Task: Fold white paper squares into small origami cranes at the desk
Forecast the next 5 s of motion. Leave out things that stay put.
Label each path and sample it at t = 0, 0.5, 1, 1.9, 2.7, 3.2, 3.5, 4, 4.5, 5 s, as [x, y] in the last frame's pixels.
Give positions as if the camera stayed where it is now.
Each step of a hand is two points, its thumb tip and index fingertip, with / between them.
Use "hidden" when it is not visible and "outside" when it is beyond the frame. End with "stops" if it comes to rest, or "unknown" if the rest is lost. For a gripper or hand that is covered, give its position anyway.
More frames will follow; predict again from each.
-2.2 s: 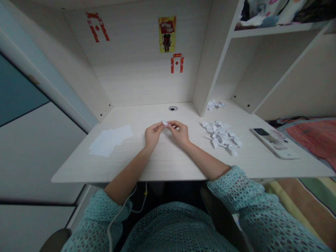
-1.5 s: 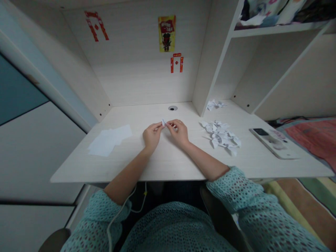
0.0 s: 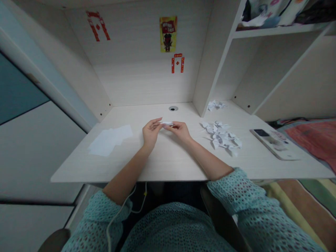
left hand: [164, 125]/[161, 119] [165, 125]/[162, 120] [162, 124]/[160, 122] [164, 126]/[163, 125] [167, 128]/[167, 126] [170, 130]/[169, 129] [168, 129]/[167, 132] [166, 126]/[166, 129] [164, 124]/[165, 127] [164, 124]/[165, 127]
right hand: [165, 127]/[165, 127] [168, 124]/[167, 125] [168, 124]/[166, 129] [171, 121]/[170, 124] [168, 124]/[167, 125] stops

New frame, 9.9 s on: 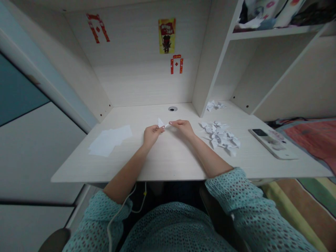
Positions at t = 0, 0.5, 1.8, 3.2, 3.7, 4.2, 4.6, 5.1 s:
left hand: [165, 127]/[163, 131] [166, 128]/[164, 132] [161, 124]/[162, 124] stops
right hand: [170, 123]/[170, 124] [170, 123]/[170, 126] [164, 129]/[165, 129] [165, 127]/[166, 129] stops

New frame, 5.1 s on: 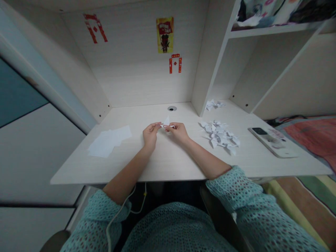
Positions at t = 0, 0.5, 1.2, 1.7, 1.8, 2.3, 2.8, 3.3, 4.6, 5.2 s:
left hand: [160, 124]/[161, 124] [160, 124]/[160, 123] [159, 123]/[161, 126] [160, 125]/[162, 123] [161, 125]/[162, 123] [167, 127]/[165, 124] [161, 125]/[161, 130] [163, 125]/[163, 133] [157, 120]/[161, 130] [156, 121]/[160, 130]

